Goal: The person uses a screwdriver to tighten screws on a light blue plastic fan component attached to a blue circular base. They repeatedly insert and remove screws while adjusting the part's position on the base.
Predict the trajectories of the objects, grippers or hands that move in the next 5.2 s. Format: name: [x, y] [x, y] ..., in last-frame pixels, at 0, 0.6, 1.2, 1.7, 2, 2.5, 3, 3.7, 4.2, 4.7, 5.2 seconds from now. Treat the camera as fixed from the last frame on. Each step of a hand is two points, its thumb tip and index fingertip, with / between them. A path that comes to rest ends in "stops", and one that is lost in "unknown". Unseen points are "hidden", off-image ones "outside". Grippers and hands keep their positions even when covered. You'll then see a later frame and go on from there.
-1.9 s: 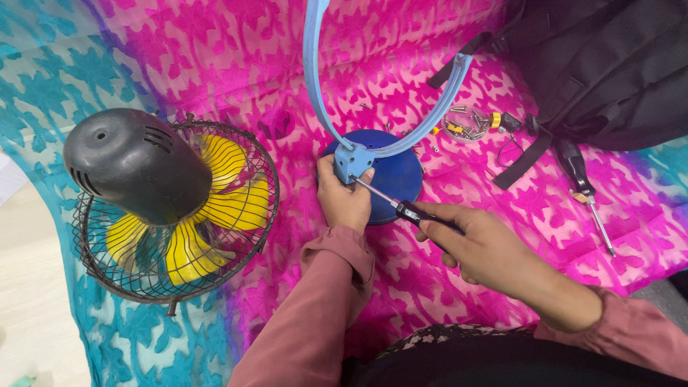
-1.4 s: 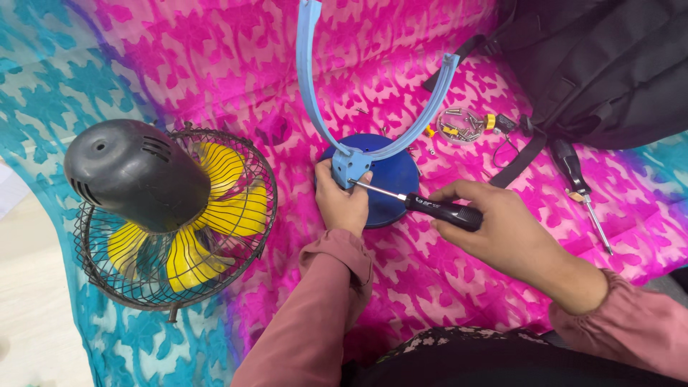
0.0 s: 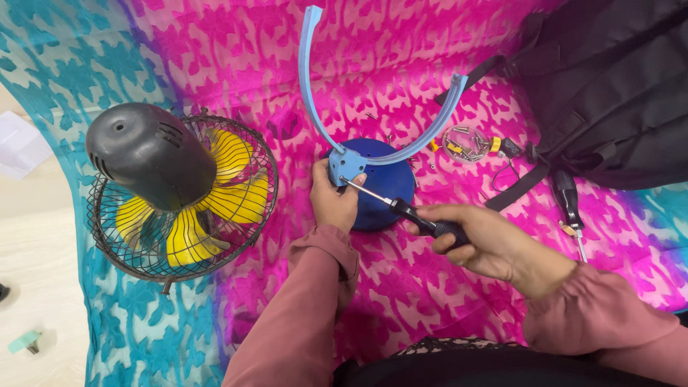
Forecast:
light blue U-shaped fan bracket: [347, 162] [347, 161] [347, 162] [347, 168] [346, 168] [346, 165] [346, 164] [348, 163] [349, 154] [359, 121] [344, 112]
black-handled screwdriver: [406, 211] [392, 215] [398, 221] [394, 220] [399, 219] [396, 221] [398, 217] [401, 223] [403, 207] [429, 186] [411, 172]
left hand: [362, 173]/[337, 160] [363, 174]/[338, 163] [363, 174]/[338, 164] [362, 179]/[337, 166] [361, 179]/[335, 167] [362, 175]/[337, 166] [364, 173]/[338, 167] [363, 174]/[338, 164] [367, 163]/[340, 154] [373, 134]/[345, 120] [362, 125]/[329, 116]
right hand: [427, 209]/[416, 216] [411, 240]/[404, 206] [411, 246]/[410, 241] [413, 233]/[400, 226] [412, 239]/[403, 225] [412, 234]/[403, 229] [410, 239]/[409, 207] [412, 226]/[397, 225] [417, 232]/[415, 196] [462, 187]/[442, 201] [419, 205]/[416, 164]

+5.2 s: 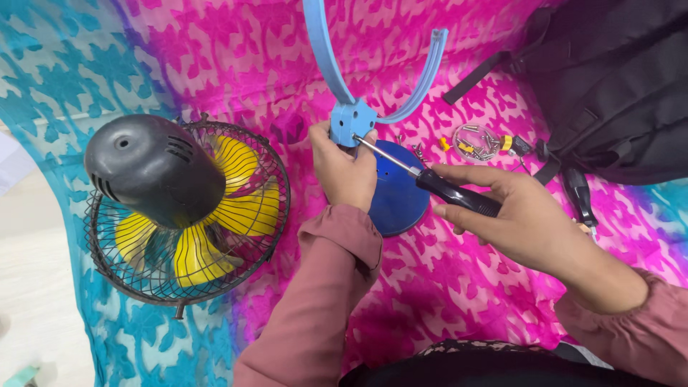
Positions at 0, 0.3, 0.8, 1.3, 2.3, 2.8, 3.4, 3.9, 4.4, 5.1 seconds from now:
light blue U-shaped fan bracket: [354, 119] [366, 118] [379, 124] [370, 123] [361, 156] [367, 165] [369, 165] [369, 128] [329, 97] [346, 49]
black-handled screwdriver: [430, 181] [431, 178] [448, 189] [439, 185] [426, 203] [429, 215] [435, 219] [461, 180] [476, 146] [492, 121]
left hand: [373, 132]/[338, 124] [384, 132]/[352, 120] [392, 139]/[364, 124] [388, 136]/[354, 125] [378, 166]/[352, 162] [383, 175]/[355, 169] [386, 175]/[357, 169] [388, 143]/[353, 136] [350, 91]/[317, 66] outside
right hand: [442, 216]/[434, 172] [447, 210]/[440, 164] [487, 182]/[447, 200] [464, 205]/[442, 189] [439, 237]/[435, 211] [443, 235]/[430, 198] [466, 215]/[446, 234] [502, 194]/[469, 175] [509, 190]/[492, 141] [527, 173]/[509, 116]

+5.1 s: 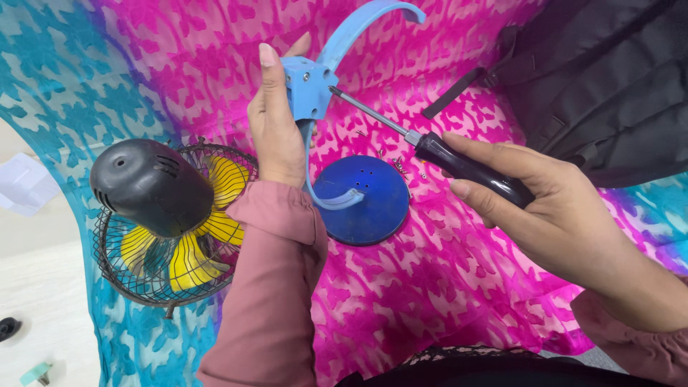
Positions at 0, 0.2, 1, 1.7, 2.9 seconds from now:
light blue U-shaped fan bracket: [308, 89] [315, 88] [345, 85] [341, 126] [340, 135]
black-handled screwdriver: [432, 148] [430, 148] [438, 154] [422, 160] [421, 163]
left hand: [262, 55]/[309, 47] [264, 52]/[317, 45] [326, 38]/[343, 63] [316, 89]/[334, 123] [318, 96]/[324, 144]
right hand: [462, 194]/[448, 144] [457, 193]/[443, 139] [464, 195]/[453, 146] [446, 196]/[438, 153] [444, 200]/[429, 154]

